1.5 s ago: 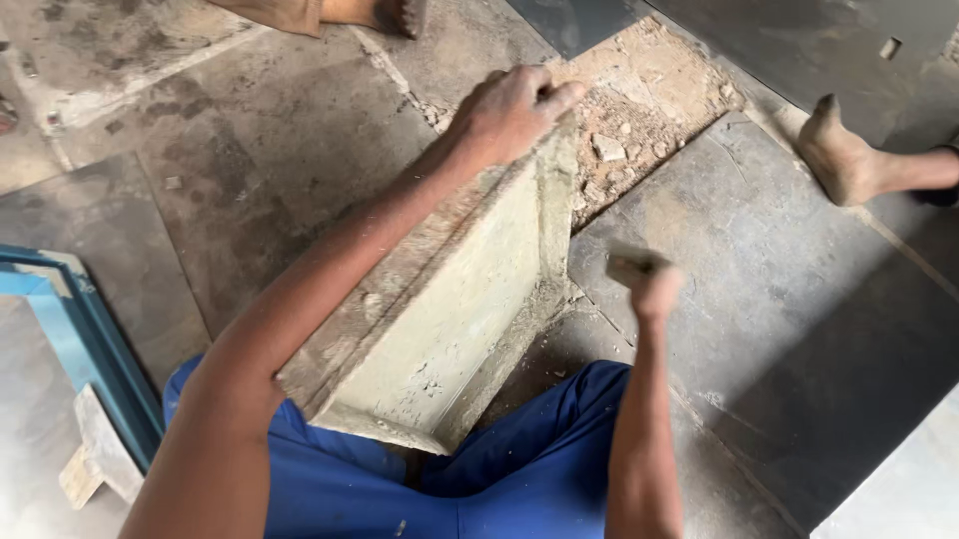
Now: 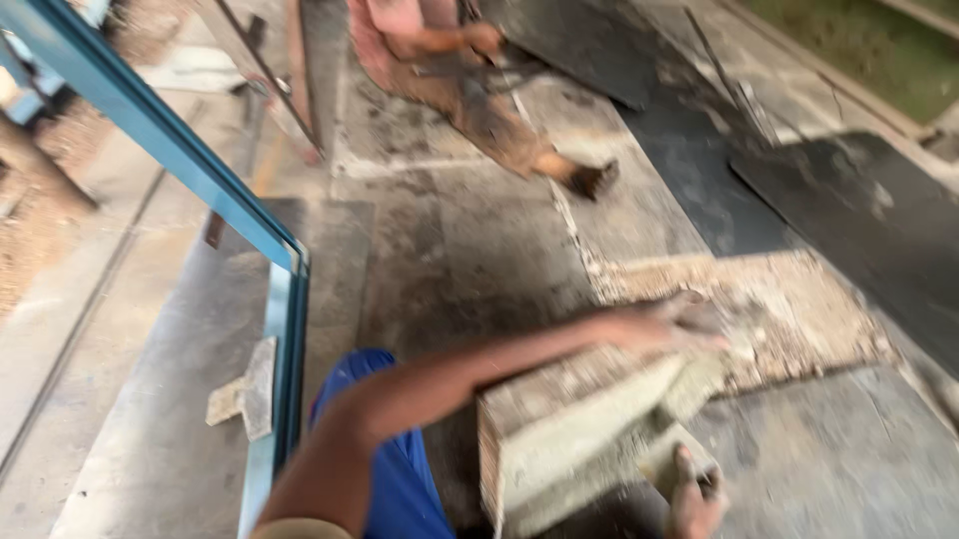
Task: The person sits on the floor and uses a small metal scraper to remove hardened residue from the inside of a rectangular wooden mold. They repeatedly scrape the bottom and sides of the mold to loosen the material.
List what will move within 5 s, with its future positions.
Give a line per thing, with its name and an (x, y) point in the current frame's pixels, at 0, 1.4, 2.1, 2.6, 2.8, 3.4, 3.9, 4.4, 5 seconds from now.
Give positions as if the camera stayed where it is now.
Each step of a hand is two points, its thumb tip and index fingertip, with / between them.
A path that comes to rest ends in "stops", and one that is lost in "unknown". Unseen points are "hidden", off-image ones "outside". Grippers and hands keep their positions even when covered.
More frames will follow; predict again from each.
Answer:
rectangular tray-shaped mold: (592, 427) (588, 383) (599, 386) (602, 383) (600, 380) (582, 377) (598, 372) (585, 373) (570, 357)
small metal scraper: (670, 457) (513, 376) (514, 395) (519, 388) (512, 388) (514, 456) (513, 366) (519, 444) (590, 465)
left hand: (718, 343)/(722, 330) (667, 306)/(667, 268) (683, 322)/(662, 267) (673, 334)/(673, 266) (664, 330)/(655, 272) (650, 315)/(642, 259) (664, 315)/(650, 255) (650, 311)/(642, 260) (632, 299)/(623, 240)
right hand: (688, 445)/(690, 448) (498, 382)/(509, 395) (514, 404)/(508, 392) (495, 385)/(494, 383) (503, 410)/(503, 408) (497, 483)/(493, 470) (493, 383)/(494, 380) (503, 457)/(496, 450) (573, 464)/(574, 459)

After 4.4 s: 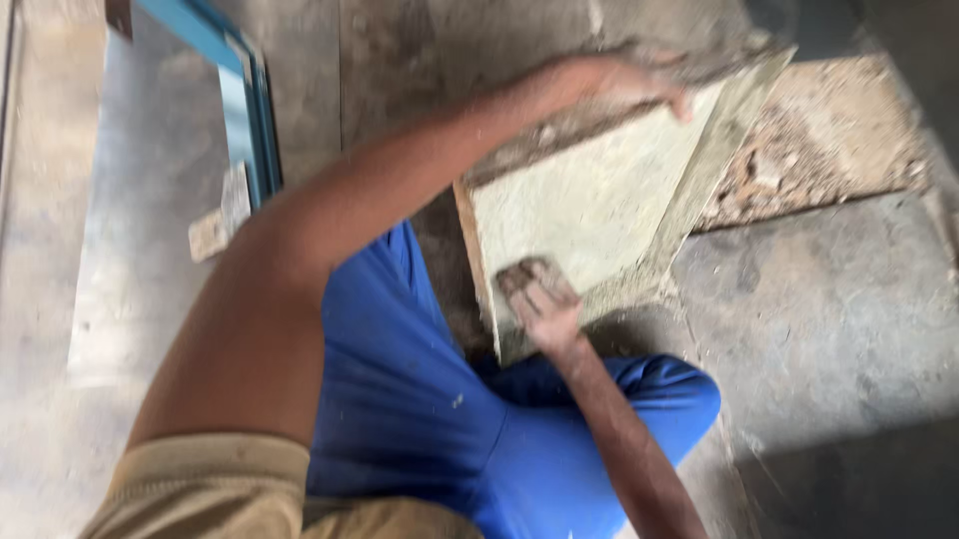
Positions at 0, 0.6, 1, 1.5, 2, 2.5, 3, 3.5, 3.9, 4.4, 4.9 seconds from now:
rectangular tray-shaped mold: (596, 202) (581, 185) (534, 181) (504, 191) (521, 180) (522, 191) (512, 188) (518, 189) (524, 187) (524, 199) (516, 199)
small metal scraper: (523, 274) (589, 291) (612, 290) (614, 329) (655, 339) (554, 301) (544, 356) (529, 344) (519, 326) (517, 211) (547, 332)
left hand: (685, 128)/(682, 64) (667, 113)/(663, 35) (495, 133)/(520, 53) (433, 114)/(444, 104) (476, 109)/(497, 60) (484, 98)/(498, 71) (492, 121)/(503, 89) (499, 132)/(507, 98) (501, 134)/(510, 98) (497, 134)/(506, 98) (510, 126)/(520, 94)
right hand: (506, 286)/(500, 280) (572, 291)/(573, 286) (601, 296)/(600, 284) (602, 352)/(588, 320) (667, 355)/(679, 332) (558, 318)/(546, 304) (548, 359)/(537, 346) (530, 340)/(528, 329) (522, 318)/(515, 306) (511, 205)/(520, 190) (551, 345)/(546, 332)

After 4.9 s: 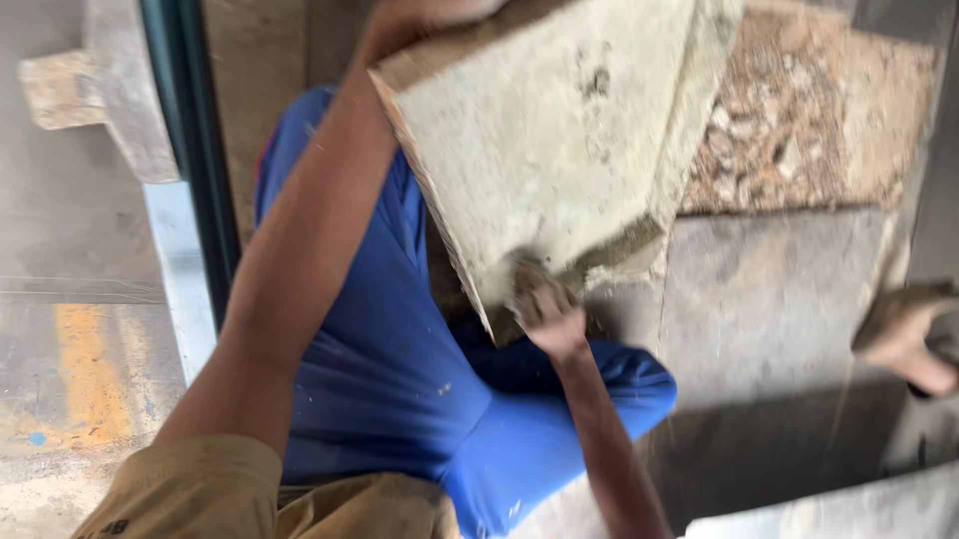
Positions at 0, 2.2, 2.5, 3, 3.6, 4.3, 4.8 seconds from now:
rectangular tray-shaped mold: (547, 138) (557, 129) (530, 131) (541, 138) (538, 134) (539, 142) (577, 119)
small metal scraper: (521, 279) (516, 226) (496, 246) (476, 255) (482, 218) (503, 269) (574, 166)
left hand: (580, 39)/outside (633, 7)/outside outside (512, 49)/outside (525, 57)/outside (541, 62)/outside (538, 78)/outside
right hand: (523, 293)/(521, 278) (503, 236)/(520, 220) (487, 275)/(501, 245) (478, 261)/(483, 237) (477, 231)/(495, 207) (501, 272)/(506, 254) (578, 157)/(592, 140)

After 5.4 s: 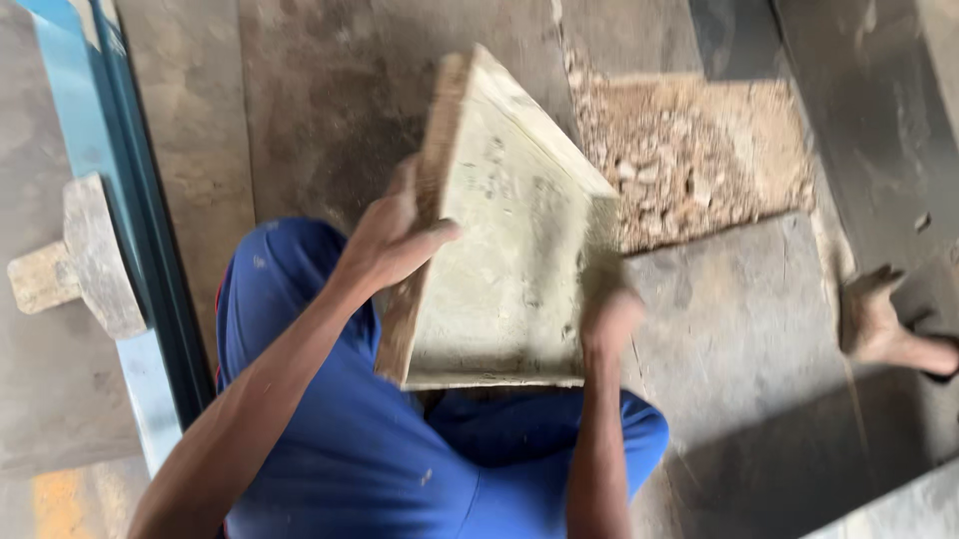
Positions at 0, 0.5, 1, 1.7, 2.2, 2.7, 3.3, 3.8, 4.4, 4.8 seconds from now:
rectangular tray-shaped mold: (502, 247) (444, 340) (454, 342) (447, 335) (453, 337) (456, 332) (456, 334) (473, 315) (481, 344) (473, 350)
small metal scraper: (599, 277) (485, 374) (536, 286) (512, 361) (580, 347) (536, 294) (513, 340) (536, 214) (529, 385) (535, 402)
left hand: (451, 233)/(407, 164) (404, 435)/(313, 359) (413, 449)/(326, 370) (370, 262)/(342, 204) (351, 276)/(360, 232) (349, 271)/(358, 227) (342, 275)/(357, 231) (369, 253)/(368, 214) (346, 347)/(357, 293) (496, 211)/(476, 187)
right hand: (610, 267)/(601, 278) (498, 399)/(490, 374) (549, 287)/(558, 286) (521, 371)/(521, 363) (565, 345)/(562, 344) (543, 299)/(547, 308) (530, 354)/(520, 322) (533, 207)/(536, 227) (530, 393)/(525, 364) (542, 415)/(525, 386)

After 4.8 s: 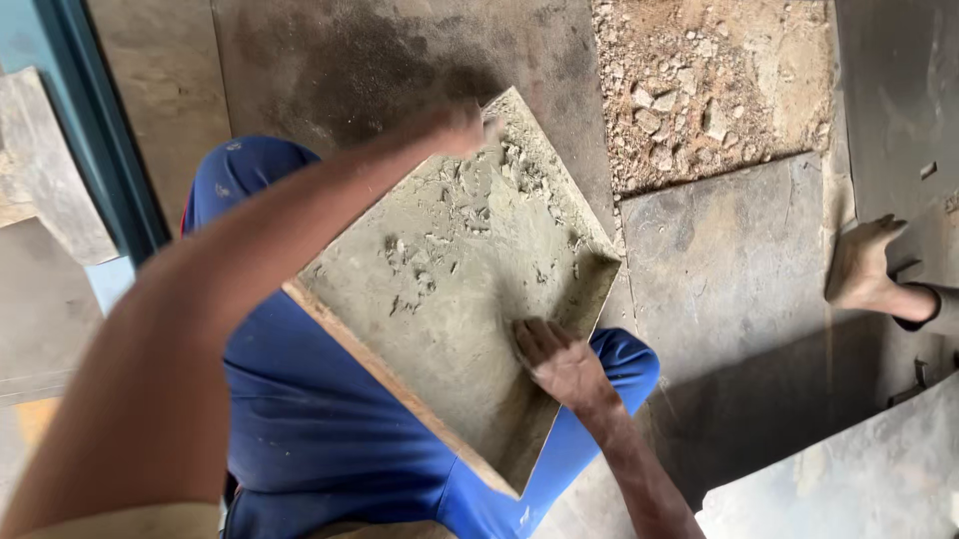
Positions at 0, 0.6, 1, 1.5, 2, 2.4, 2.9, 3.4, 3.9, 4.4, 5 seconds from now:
rectangular tray-shaped mold: (468, 284) (472, 300) (476, 292) (476, 296) (474, 293) (470, 297) (485, 298) (488, 301) (490, 301) stops
small metal scraper: (527, 337) (508, 326) (493, 290) (505, 146) (507, 327) (506, 180) (497, 358) (476, 263) (518, 316) (489, 250) (499, 184)
left hand: (497, 137)/(476, 109) (519, 136)/(486, 129) (527, 129)/(501, 111) (521, 101)/(505, 139) (510, 95)/(483, 153) (502, 110)/(488, 135) (502, 129)/(482, 138) (479, 138)/(484, 120) (494, 140)/(484, 126) (508, 129)/(491, 145) (506, 125)/(495, 140)
right hand: (534, 349)/(519, 321) (519, 337)/(514, 318) (505, 284)/(494, 270) (485, 123)/(495, 138) (519, 329)/(503, 303) (495, 164)/(505, 179) (503, 354)/(495, 340) (480, 256)/(481, 242) (523, 313)/(505, 287) (492, 240)/(488, 228) (493, 190)/(499, 194)

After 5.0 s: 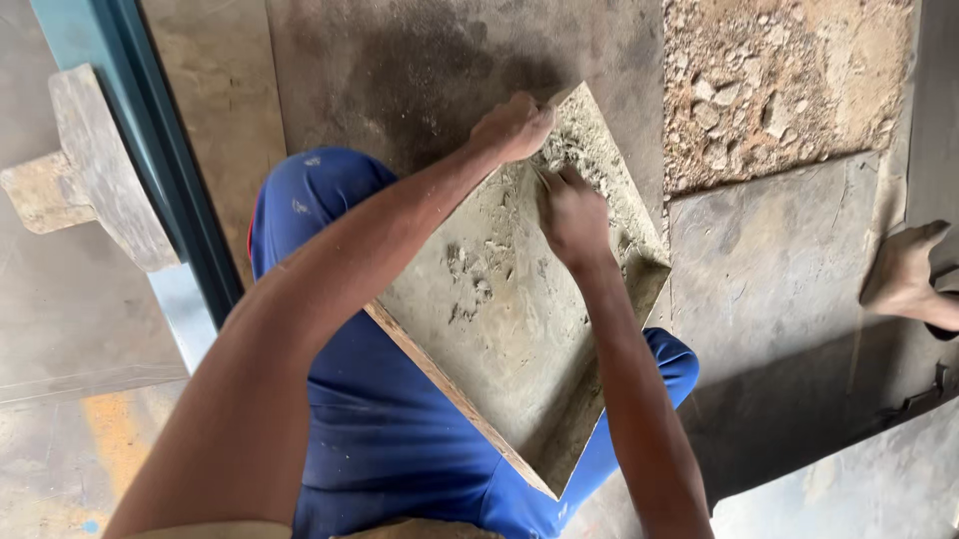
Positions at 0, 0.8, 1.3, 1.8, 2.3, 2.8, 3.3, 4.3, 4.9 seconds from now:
small metal scraper: (545, 178) (505, 263) (498, 240) (501, 195) (512, 193) (515, 218) (540, 177) (514, 238) (533, 286)
left hand: (553, 110)/(540, 126) (560, 97)/(546, 141) (556, 92)/(542, 138) (564, 90)/(550, 135) (563, 89)/(542, 134) (571, 97)/(550, 130) (566, 92)/(545, 137) (566, 96)/(546, 141) (568, 106)/(550, 122)
right hand: (539, 185)/(544, 187) (504, 264)/(515, 254) (511, 247)/(509, 237) (508, 206)/(509, 198) (524, 183)/(520, 181) (529, 226)/(523, 211) (534, 182)/(538, 180) (522, 235)/(521, 226) (538, 280)/(540, 267)

